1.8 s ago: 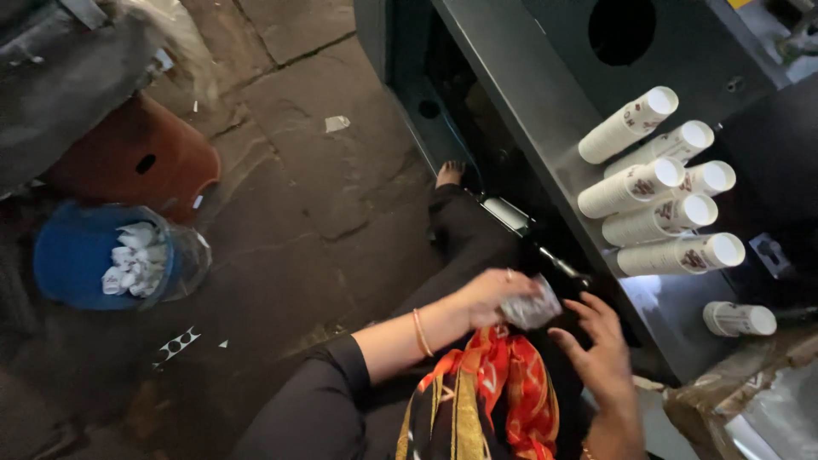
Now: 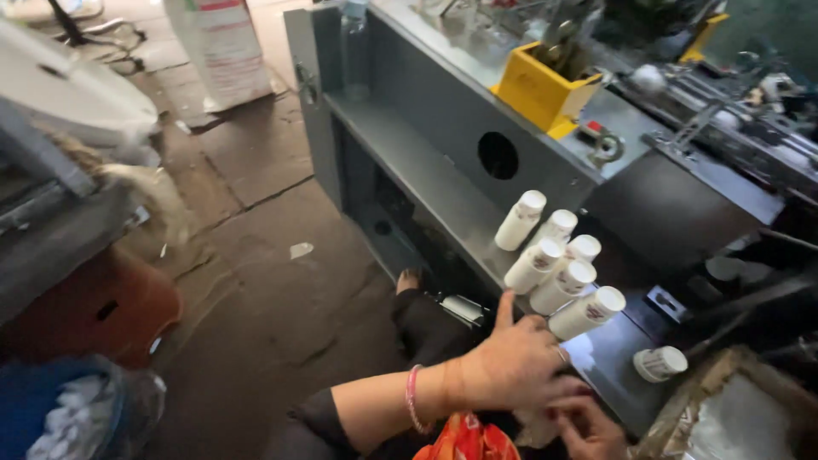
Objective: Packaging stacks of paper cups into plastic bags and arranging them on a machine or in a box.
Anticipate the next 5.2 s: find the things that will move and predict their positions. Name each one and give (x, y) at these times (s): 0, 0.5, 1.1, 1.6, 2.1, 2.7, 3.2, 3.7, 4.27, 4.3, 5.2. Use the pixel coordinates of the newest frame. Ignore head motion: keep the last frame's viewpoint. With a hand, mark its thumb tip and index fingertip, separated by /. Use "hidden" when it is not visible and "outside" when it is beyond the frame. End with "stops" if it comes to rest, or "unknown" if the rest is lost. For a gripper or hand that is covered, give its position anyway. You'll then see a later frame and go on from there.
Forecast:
crumpled clear plastic bag: (542, 422) (587, 433) (555, 425) (588, 436) outside stops
bundle of flat plastic bags: (735, 428) (735, 428) (735, 428) (735, 428) (735, 428) (735, 428) (735, 428) outside outside outside outside
left hand: (579, 403)/(563, 369) (543, 432)/(551, 427) (539, 435)/(541, 428) outside (494, 445)/(496, 444) (499, 456)/(498, 454) (493, 452)/(492, 448) stops

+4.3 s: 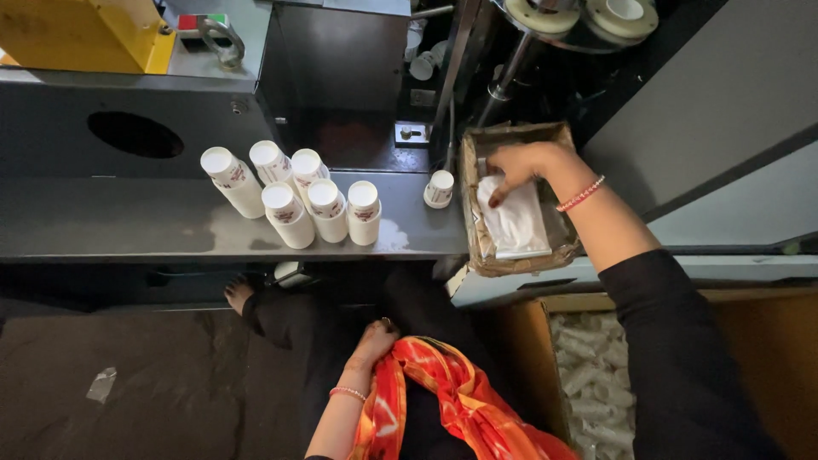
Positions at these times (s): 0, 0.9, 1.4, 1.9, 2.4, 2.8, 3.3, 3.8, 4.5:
bundle of flat plastic bags: (513, 216) (551, 167) (505, 191) stops
clear plastic sleeve bag: hidden hidden hidden hidden (493, 207) (448, 304) (412, 334) (398, 309) (381, 170)
stack of paper cups: (363, 212) (363, 212) (363, 212) (363, 212) (363, 212) (363, 212) (363, 212) (363, 212) (373, 227)
left hand: (395, 331)/(396, 327) (399, 330)/(397, 326) (396, 330)/(396, 326) (396, 328)/(393, 326) (389, 325)/(389, 326) (417, 287)/(421, 273) (397, 329)/(396, 316) (400, 330)/(394, 332) (343, 241)/(348, 242)
right hand: (493, 208)/(493, 174) (553, 178)/(559, 174) (513, 208)/(507, 208) (482, 227)/(488, 207) (500, 202)/(497, 198) (472, 281)/(470, 277) (414, 328)/(410, 323) (387, 300)/(390, 300) (375, 218)/(374, 210)

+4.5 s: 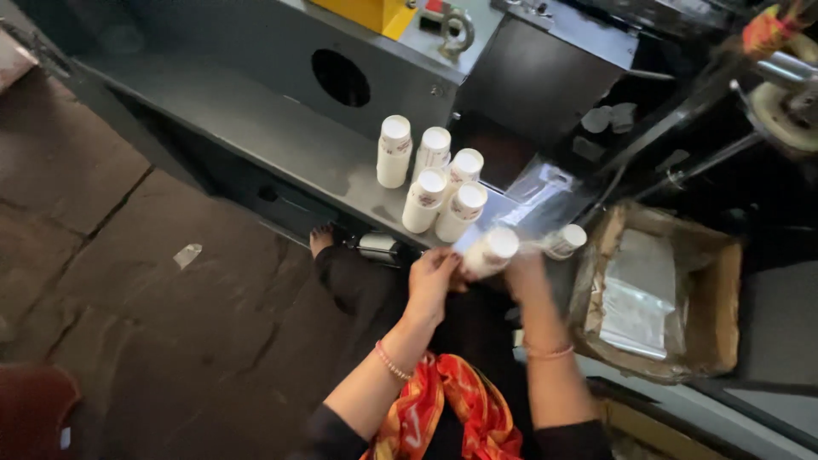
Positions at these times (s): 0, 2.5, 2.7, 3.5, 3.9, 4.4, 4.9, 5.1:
long stack of paper cups: hidden outside outside (528, 234) (514, 235) (521, 237) (540, 247) (534, 241)
left hand: (458, 253)/(461, 256) (459, 235)/(462, 240) (436, 190)/(455, 195) (480, 286)/(475, 259) (485, 271)/(473, 240) (492, 271)/(486, 238) stops

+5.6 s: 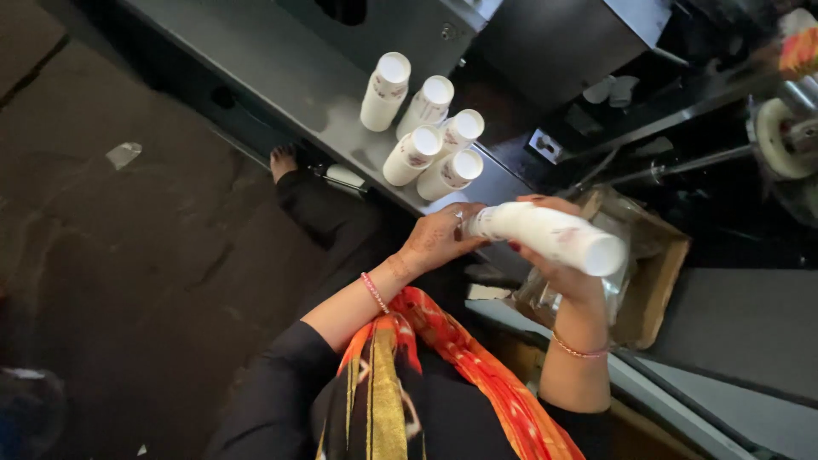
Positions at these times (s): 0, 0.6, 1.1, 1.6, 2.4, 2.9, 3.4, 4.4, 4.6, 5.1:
long stack of paper cups: (547, 233) (626, 218) (535, 214) (532, 221) (537, 228) (627, 222) (564, 232) (505, 192) (505, 192) (573, 164)
left hand: (488, 242)/(486, 206) (487, 243)/(487, 205) (486, 243)/(480, 208) (490, 256)/(494, 220) (495, 250)/(495, 216) (488, 246)/(489, 208) (480, 245)/(486, 210) (460, 210)/(453, 217) (466, 209)/(458, 220) (463, 202)/(451, 214)
right hand: (515, 242)/(539, 207) (569, 228)/(602, 192) (491, 232)/(516, 209) (504, 246)/(526, 205) (497, 246)/(524, 215) (573, 221)/(601, 196) (528, 245)/(538, 208) (490, 215)/(504, 176) (488, 215)/(502, 178) (537, 195)/(561, 159)

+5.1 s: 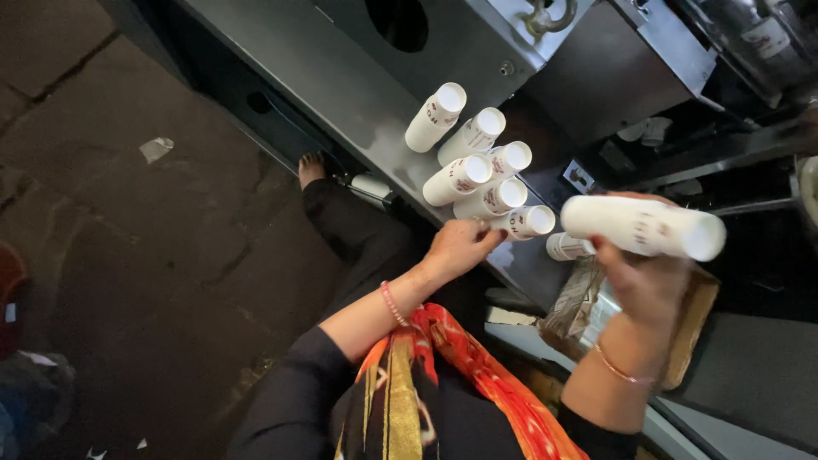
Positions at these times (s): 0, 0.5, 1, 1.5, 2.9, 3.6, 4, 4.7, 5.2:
stack of paper cups: (492, 199) (513, 189) (521, 173) stops
long stack of paper cups: (639, 226) (566, 279) (482, 214) (482, 208) (478, 202) (478, 202) (478, 202) (464, 213) (471, 207)
stack of paper cups: (524, 222) (538, 219) (540, 200) stops
tall stack of paper cups: hidden hidden hidden hidden outside (527, 256) (546, 257) (532, 198) (535, 197)
left hand: (501, 236)/(486, 245) (510, 239)/(494, 238) (453, 209)/(449, 176) (446, 207)/(451, 172) (448, 230)/(495, 226) (494, 287)/(494, 245) (489, 285)/(489, 238) (438, 232)/(449, 220) (445, 236)/(469, 216)
right hand: (588, 244)/(616, 211) (541, 295)/(556, 261) (474, 234)/(483, 207) (479, 229)/(483, 209) (811, 289)/outside (526, 282)/(531, 235) (518, 280)/(530, 239) (503, 223)/(517, 183) (501, 220)/(512, 185)

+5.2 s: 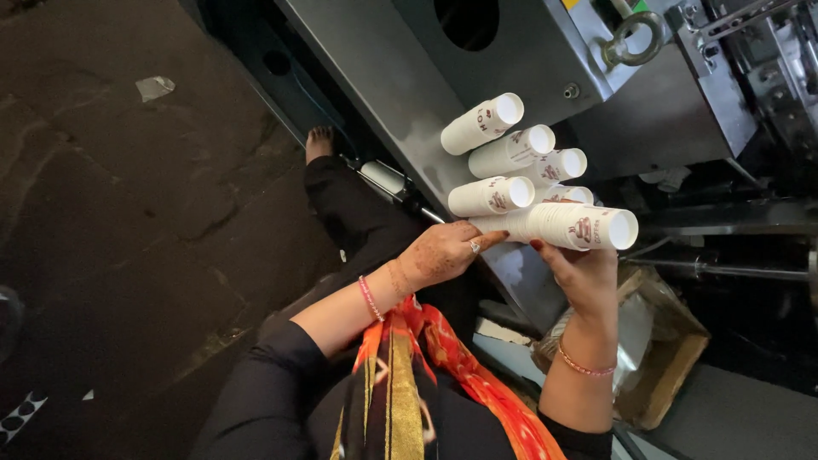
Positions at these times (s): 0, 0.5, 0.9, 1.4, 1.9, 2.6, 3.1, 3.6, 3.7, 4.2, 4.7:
tall stack of paper cups: (579, 227) (576, 234) (624, 288) (520, 253) (523, 248) (515, 287) (528, 335) (551, 374) (542, 381) (549, 402) (569, 391)
left hand: (476, 245)/(507, 231) (484, 250)/(507, 239) (469, 248)/(490, 236) (464, 248)/(482, 233) (466, 255)/(479, 245) (510, 312)/(496, 285) (513, 359)/(503, 314) (503, 385)/(516, 341) (503, 394)/(520, 349) (507, 416)/(531, 371) (509, 402)/(527, 354)
right hand: (538, 243)/(558, 210) (537, 248)/(550, 208) (572, 287)/(602, 254) (507, 267)/(516, 249) (516, 271)/(528, 255) (521, 310)/(526, 283) (532, 359)/(543, 317) (558, 399)/(578, 355) (549, 410)/(569, 361) (556, 439)/(583, 383) (551, 406)/(589, 365)

